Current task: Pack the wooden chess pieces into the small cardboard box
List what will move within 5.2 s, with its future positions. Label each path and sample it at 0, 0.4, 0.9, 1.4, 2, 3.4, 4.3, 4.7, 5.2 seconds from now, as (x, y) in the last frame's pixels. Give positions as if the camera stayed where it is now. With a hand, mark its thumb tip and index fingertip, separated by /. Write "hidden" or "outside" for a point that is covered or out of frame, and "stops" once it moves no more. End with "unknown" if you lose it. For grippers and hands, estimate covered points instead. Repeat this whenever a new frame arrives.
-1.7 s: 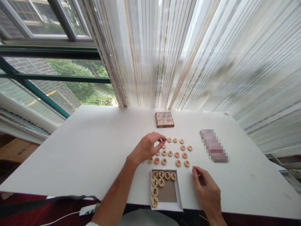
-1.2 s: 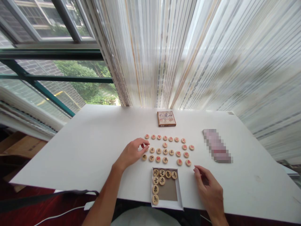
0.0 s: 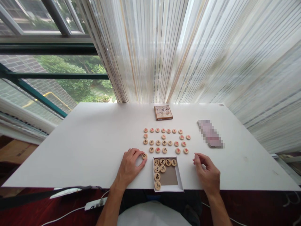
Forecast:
round wooden chess piece with black character: (144, 156) (152, 168) (162, 169) (178, 160) (167, 167) (164, 162) (165, 162) (165, 164) (166, 165)
left hand: (144, 158)/(144, 154) (151, 172)/(152, 164) (162, 174)/(163, 165) (152, 164)/(155, 159) (152, 164)/(155, 159) (162, 166)/(164, 159) (162, 167)/(164, 160) (163, 169)/(165, 162) (164, 170)/(166, 163)
right hand: (196, 156)/(196, 154) (181, 173)/(179, 170) (173, 170)/(170, 166) (178, 164)/(178, 157) (169, 170)/(163, 167) (167, 167)/(163, 159) (168, 167)/(165, 158) (167, 168)/(167, 163) (169, 165)/(167, 165)

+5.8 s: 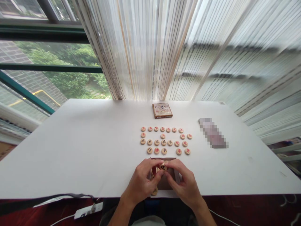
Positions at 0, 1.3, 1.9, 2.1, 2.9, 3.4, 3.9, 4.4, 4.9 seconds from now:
left hand: (161, 171)/(164, 163) (161, 172)/(164, 163) (162, 174)/(167, 169) (163, 174)/(166, 169) (161, 170)/(165, 163) (163, 170)/(162, 165) (162, 167)/(166, 163) (160, 170)/(163, 159) (163, 171)/(166, 164)

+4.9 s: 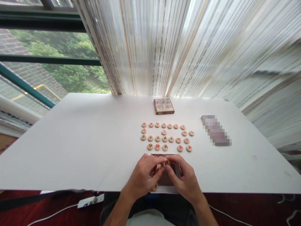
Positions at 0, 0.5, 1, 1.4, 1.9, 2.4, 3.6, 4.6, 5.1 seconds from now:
round wooden chess piece with black character: (166, 163) (173, 159) (173, 161) (170, 165) (168, 168) stops
left hand: (163, 167)/(167, 160) (161, 166)/(166, 164) (158, 165)/(165, 164) (158, 166)/(166, 165) (154, 165)/(160, 163) (150, 165)/(156, 163) (156, 171)/(163, 170) (155, 171)/(163, 169) (153, 170)/(160, 169)
right hand: (168, 166)/(166, 158) (176, 161)/(174, 157) (179, 164)/(174, 160) (172, 170)/(168, 167) (171, 169)/(169, 169) (170, 169)/(168, 171) (172, 171)/(168, 170) (172, 170)/(169, 169) (175, 169)/(171, 169)

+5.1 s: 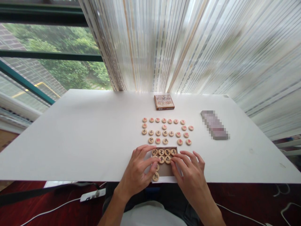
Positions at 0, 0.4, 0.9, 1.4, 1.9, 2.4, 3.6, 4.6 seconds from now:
round wooden chess piece with black character: (151, 141) (151, 141) (151, 141) (151, 140) (148, 141) (144, 147) (166, 161) (165, 161)
left hand: (154, 162)/(160, 160) (155, 161)/(161, 160) (148, 151)/(152, 150) (148, 141)/(151, 138) (147, 145)/(151, 143) (145, 150)/(145, 145) (167, 168)/(167, 158) (167, 167)/(166, 156)
right hand: (175, 160)/(171, 160) (175, 162)/(172, 160) (185, 156)/(183, 154) (183, 157)/(181, 154) (182, 158)/(180, 155) (182, 157)/(180, 155) (170, 159)/(169, 161) (170, 163)/(167, 159)

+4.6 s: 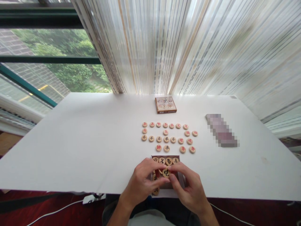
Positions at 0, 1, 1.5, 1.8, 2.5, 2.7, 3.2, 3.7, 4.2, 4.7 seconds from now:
left hand: (168, 180)/(167, 168) (163, 175)/(168, 164) (164, 178)/(169, 167) (165, 180)/(169, 169) (164, 178)/(170, 167) (163, 177)/(169, 165) (164, 176)/(167, 165) (166, 171)/(168, 167) (162, 170)/(167, 161) (166, 174)/(169, 165)
right hand: (171, 176)/(168, 171) (170, 176)/(167, 167) (172, 174)/(168, 168) (168, 174)/(168, 170) (173, 172)/(169, 169) (172, 175)/(169, 168) (169, 175)/(168, 168) (168, 176)/(166, 170) (171, 172)/(169, 165) (172, 171)/(168, 163)

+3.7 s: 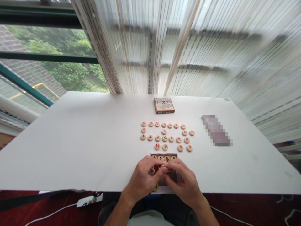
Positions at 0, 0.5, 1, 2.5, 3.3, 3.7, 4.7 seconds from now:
left hand: (165, 168)/(167, 164) (161, 167)/(166, 159) (164, 171)/(168, 162) (163, 170)/(167, 161) (163, 167)/(165, 165) (160, 166)/(166, 162) (165, 174)/(169, 169)
right hand: (167, 172)/(165, 167) (169, 169)/(168, 162) (171, 168)/(167, 160) (171, 170)/(168, 163) (168, 173)/(165, 167) (169, 170)/(166, 164) (169, 168)/(168, 169)

